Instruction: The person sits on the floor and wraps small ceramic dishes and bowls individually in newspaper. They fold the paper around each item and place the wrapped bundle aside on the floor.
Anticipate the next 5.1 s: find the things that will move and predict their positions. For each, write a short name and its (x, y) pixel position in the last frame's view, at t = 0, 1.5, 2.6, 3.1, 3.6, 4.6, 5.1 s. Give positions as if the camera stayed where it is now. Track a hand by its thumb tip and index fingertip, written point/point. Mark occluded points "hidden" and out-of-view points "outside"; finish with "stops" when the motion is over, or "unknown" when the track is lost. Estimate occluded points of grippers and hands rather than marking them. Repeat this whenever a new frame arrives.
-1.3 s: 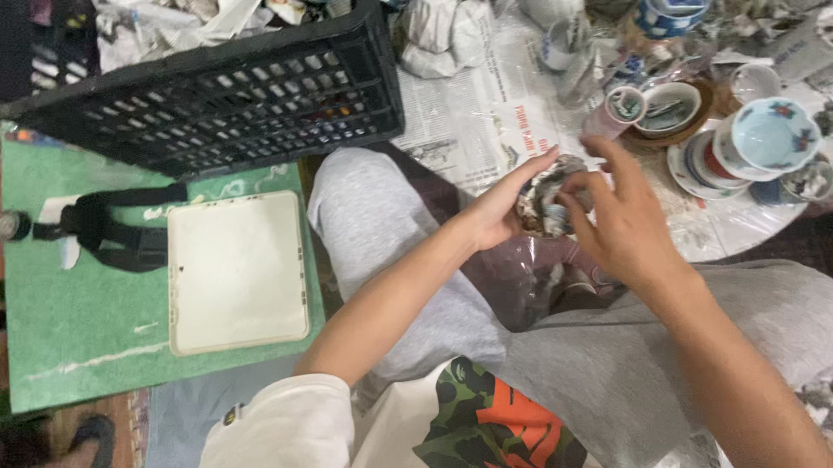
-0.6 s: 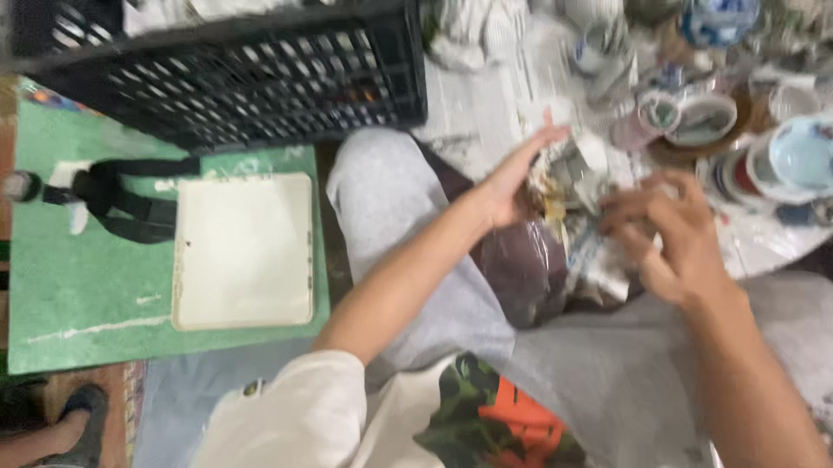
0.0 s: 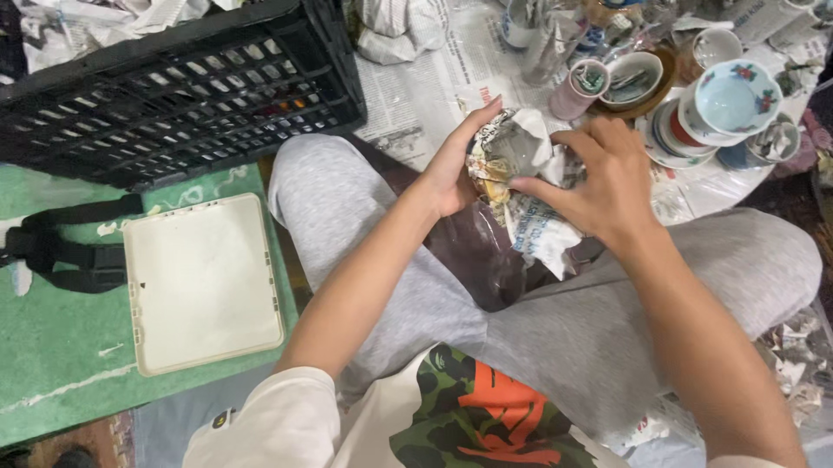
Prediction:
small brown cup with white inside: hidden hidden hidden (516, 161) (525, 172) (525, 180) (529, 167)
newspaper piece with colour photo: (526, 182) (536, 195) (534, 175) (516, 195) (520, 209) (519, 215) (515, 205)
left hand: (491, 103)/(525, 120) (509, 120)/(541, 137) (496, 114)/(522, 126) (490, 137)/(527, 145) (485, 148)/(511, 166) (490, 142)/(519, 154) (485, 141)/(499, 153)
right hand: (526, 185)/(561, 143) (523, 178)/(528, 172) (534, 143)/(542, 107) (546, 164)/(532, 137) (555, 139)/(559, 125) (546, 164)/(554, 147) (551, 156)/(565, 147)

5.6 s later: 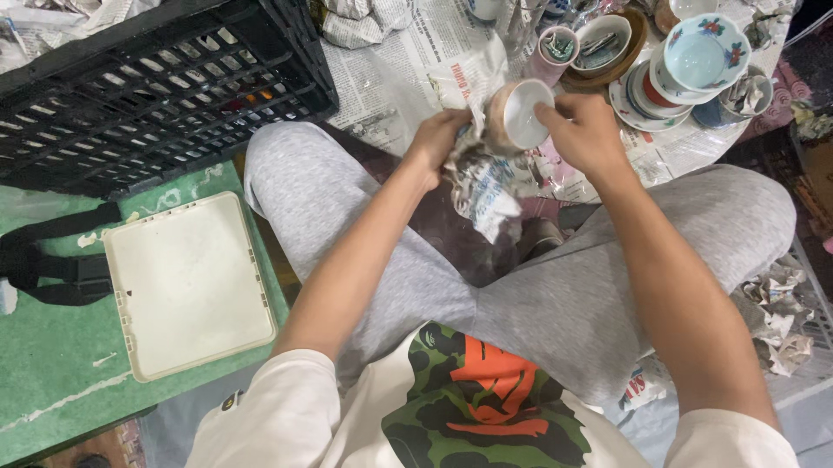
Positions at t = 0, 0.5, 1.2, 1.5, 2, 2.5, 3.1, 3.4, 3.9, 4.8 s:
newspaper piece with colour photo: (479, 162) (466, 138) (493, 138) (511, 144) (482, 145) (498, 165) (510, 147) (506, 150) (482, 149) (493, 159)
left hand: (464, 116)/(476, 117) (433, 88)/(443, 93) (464, 98)/(490, 100) (363, 75)/(439, 67) (444, 153)/(444, 119) (443, 151)/(453, 125) (468, 159)/(468, 125) (474, 162)/(472, 107) (453, 124)/(471, 130) (454, 136)/(450, 112)
right hand: (539, 109)/(548, 112) (543, 127)/(550, 140) (517, 157)/(526, 113) (563, 105)/(552, 89) (528, 148)/(531, 85) (565, 162)/(558, 148) (532, 161)/(588, 66) (529, 154)/(573, 65) (499, 180)/(493, 136) (506, 164)/(520, 102)

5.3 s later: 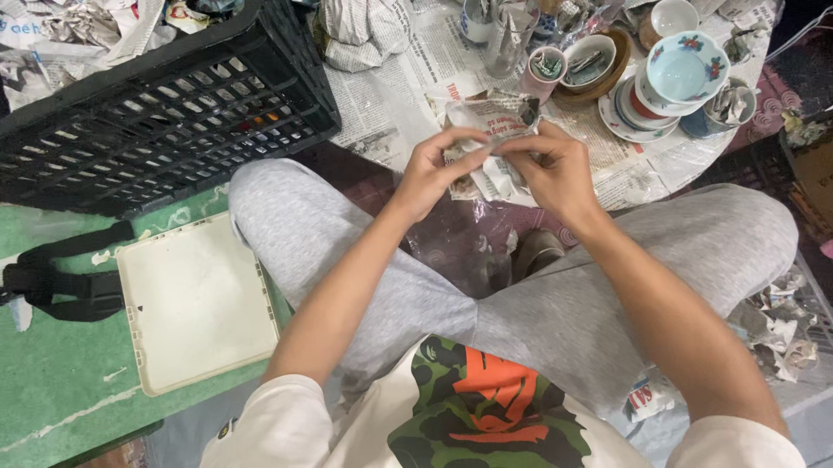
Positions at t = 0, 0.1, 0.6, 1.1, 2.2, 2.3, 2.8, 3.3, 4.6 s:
newspaper piece with colour photo: (495, 143) (496, 146) (494, 147) (494, 157) (496, 178) (495, 188) (498, 163) (493, 174) (517, 139)
left hand: (484, 160)/(490, 141) (481, 168)/(490, 135) (486, 178)/(481, 109) (479, 170)/(479, 151) (478, 196)/(488, 181) (483, 198)/(492, 182) (483, 168)/(491, 152) (481, 167)/(491, 149) (502, 135)/(505, 122)
right hand: (509, 154)/(499, 146) (507, 152)/(502, 135) (496, 182)/(508, 108) (505, 172)/(511, 148) (522, 166)/(523, 151) (519, 174)/(520, 161) (513, 169)/(515, 140) (522, 177)/(495, 169) (528, 148)/(524, 131)

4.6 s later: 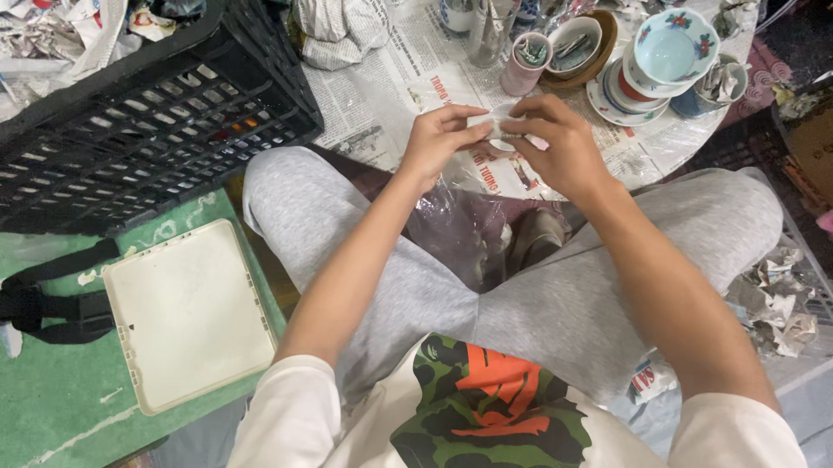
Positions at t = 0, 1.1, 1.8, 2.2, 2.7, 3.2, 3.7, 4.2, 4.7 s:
small brown cup with white inside: (505, 127) (502, 118) (498, 123) (508, 118) (555, 103) (563, 100) (565, 107) stops
newspaper piece with colour photo: (498, 131) (499, 128) (495, 132) (506, 130) hidden hidden hidden (564, 111) (564, 111)
newspaper piece with blue lettering: (368, 23) (368, 23) (368, 23) (368, 23) (368, 23) (368, 23) (367, 21) (422, 32) (479, 143)
left hand: (484, 129)/(485, 114) (491, 129)/(478, 105) (487, 125)/(478, 118) (493, 125)/(485, 120) (538, 117)/(524, 97) (396, 56)/(385, 33) (382, 46)/(367, 31) (424, 72)/(425, 47) (471, 216)/(488, 187)
right hand: (510, 141)/(504, 123) (502, 157)/(501, 133) (498, 162)/(500, 139) (507, 160)/(509, 129) (549, 139)/(550, 119) (549, 134)/(566, 101) (531, 143)/(542, 110) (517, 148)/(525, 125) (496, 157)/(499, 126)

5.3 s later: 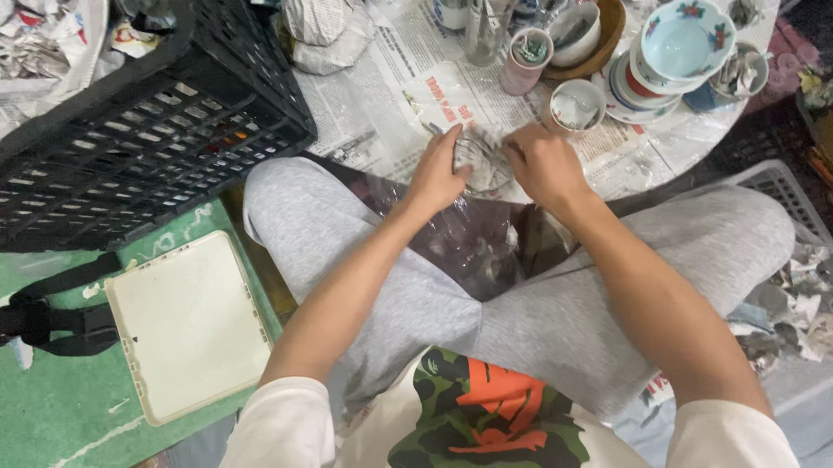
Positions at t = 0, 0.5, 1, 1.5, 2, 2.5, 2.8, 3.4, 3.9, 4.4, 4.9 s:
small white saucer: hidden hidden hidden hidden hidden hidden hidden hidden (485, 142) (467, 155) (472, 162)
newspaper piece with blue lettering: (482, 160) (486, 147) (475, 150) (487, 163) (480, 168) (480, 162) (488, 173) (488, 165) (477, 168) (467, 177) (487, 177)
left hand: (471, 165)/(458, 120) (467, 166)/(461, 118) (455, 151)/(454, 118) (472, 144)/(465, 130) (444, 133)/(457, 134) (466, 155)/(476, 148) (477, 178)/(474, 163) (474, 160)/(472, 152) (465, 142)/(470, 142) (447, 131)/(459, 134) (460, 145)/(454, 138)
right hand: (505, 151)/(510, 142) (529, 121)/(523, 123) (535, 145)/(527, 109) (506, 161)/(507, 163) (503, 165)/(500, 160) (507, 166)/(503, 139) (509, 144)/(512, 151) (510, 147)/(537, 142) (509, 163)/(510, 152) (526, 152)/(519, 154) (512, 152)/(522, 151)

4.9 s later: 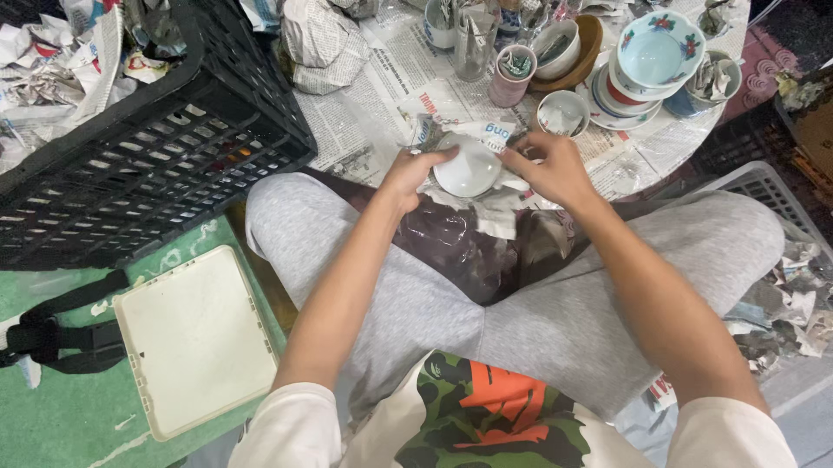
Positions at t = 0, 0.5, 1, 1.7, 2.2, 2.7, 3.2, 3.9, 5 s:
small white saucer: (467, 166) (474, 168) (501, 154) (546, 119) (567, 112) (563, 116) (560, 109) stops
newspaper piece with blue lettering: (482, 179) (483, 176) (473, 144) (485, 169) (475, 173) (478, 173) (454, 126) (486, 150) (495, 150)
left hand: (456, 151)/(451, 145) (448, 146)/(443, 140) (442, 153)/(449, 122) (469, 223)/(472, 160) (447, 161)/(457, 152) (452, 174)/(465, 136) (463, 148)/(419, 99) (461, 164)/(417, 91) (454, 159)/(455, 140)
right hand: (504, 156)/(515, 155) (504, 163)/(511, 158) (530, 145)/(528, 146) (574, 125)/(565, 134) (593, 118)/(583, 132) (586, 118)/(586, 136) (492, 217)/(491, 185) (526, 165)/(538, 137) (535, 140)/(525, 131)

